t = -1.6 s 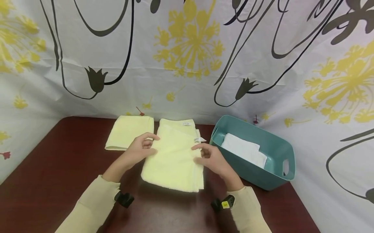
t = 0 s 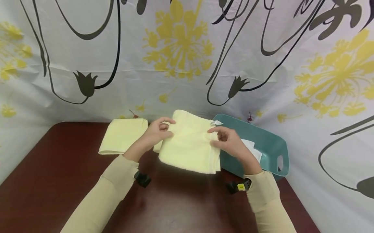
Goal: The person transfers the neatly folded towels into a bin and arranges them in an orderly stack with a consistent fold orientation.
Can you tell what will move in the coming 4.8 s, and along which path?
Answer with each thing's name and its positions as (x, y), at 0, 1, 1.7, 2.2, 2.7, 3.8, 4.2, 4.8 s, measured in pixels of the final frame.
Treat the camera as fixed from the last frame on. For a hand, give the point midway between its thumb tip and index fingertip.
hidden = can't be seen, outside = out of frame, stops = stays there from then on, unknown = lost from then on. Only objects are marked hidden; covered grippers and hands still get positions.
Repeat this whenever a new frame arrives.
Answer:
folded pale yellow towel: (189, 143) (210, 137) (220, 134) (229, 133) (237, 132) (246, 131) (249, 132) (246, 135)
left hand: (177, 128) (197, 120) (208, 117) (217, 116) (227, 115) (236, 114) (239, 117) (238, 122)
right hand: (212, 137) (233, 132) (243, 129) (252, 129) (259, 127) (268, 126) (269, 127) (266, 132)

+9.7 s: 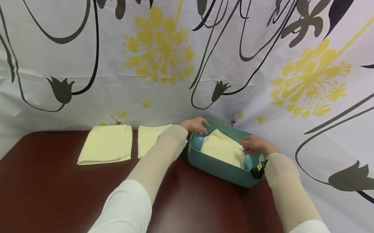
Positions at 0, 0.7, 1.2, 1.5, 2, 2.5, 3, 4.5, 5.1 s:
left hand: (212, 129) (202, 127) (194, 128) (186, 130) (172, 135) (162, 140) (151, 146) (137, 146) (137, 146)
right hand: (243, 142) (233, 137) (224, 137) (218, 138) (211, 140) (206, 141) (199, 142) (171, 148) (171, 146)

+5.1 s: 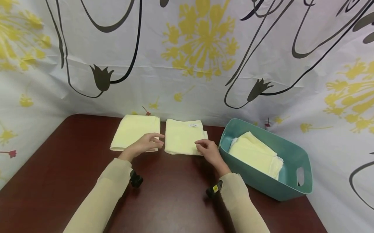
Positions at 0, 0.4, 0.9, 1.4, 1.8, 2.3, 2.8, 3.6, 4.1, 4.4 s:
left hand: (167, 140) (168, 138) (171, 137) stops

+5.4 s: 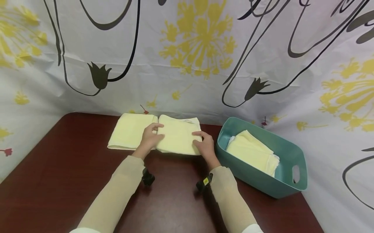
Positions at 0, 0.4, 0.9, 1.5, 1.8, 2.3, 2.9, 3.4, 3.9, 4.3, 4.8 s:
folded pale yellow towel: (178, 135) (179, 134) (181, 130) (186, 125) (193, 123) (204, 122) (214, 122) (224, 124) (233, 125) (241, 127) (251, 130)
left hand: (167, 131) (167, 129) (168, 125) (172, 118) (179, 116) (191, 115) (201, 114) (210, 115) (219, 115) (228, 115) (238, 118)
right hand: (197, 138) (199, 136) (201, 133) (207, 127) (214, 126) (226, 126) (236, 127) (245, 129) (254, 131) (263, 131) (274, 134)

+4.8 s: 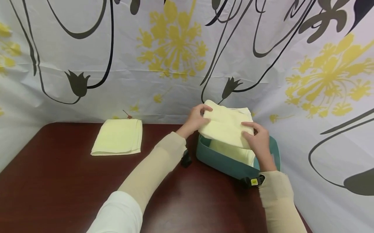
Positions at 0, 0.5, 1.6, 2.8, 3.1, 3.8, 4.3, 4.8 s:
folded pale yellow towel: (226, 125) (234, 127) (239, 130) (235, 134) (235, 137) (234, 139) (233, 143) (232, 144)
left hand: (214, 115) (222, 116) (228, 119) (226, 129) (224, 133) (224, 133) (222, 138) (221, 138)
right hand: (246, 127) (254, 129) (257, 132) (252, 143) (250, 146) (251, 151) (254, 153) (252, 155)

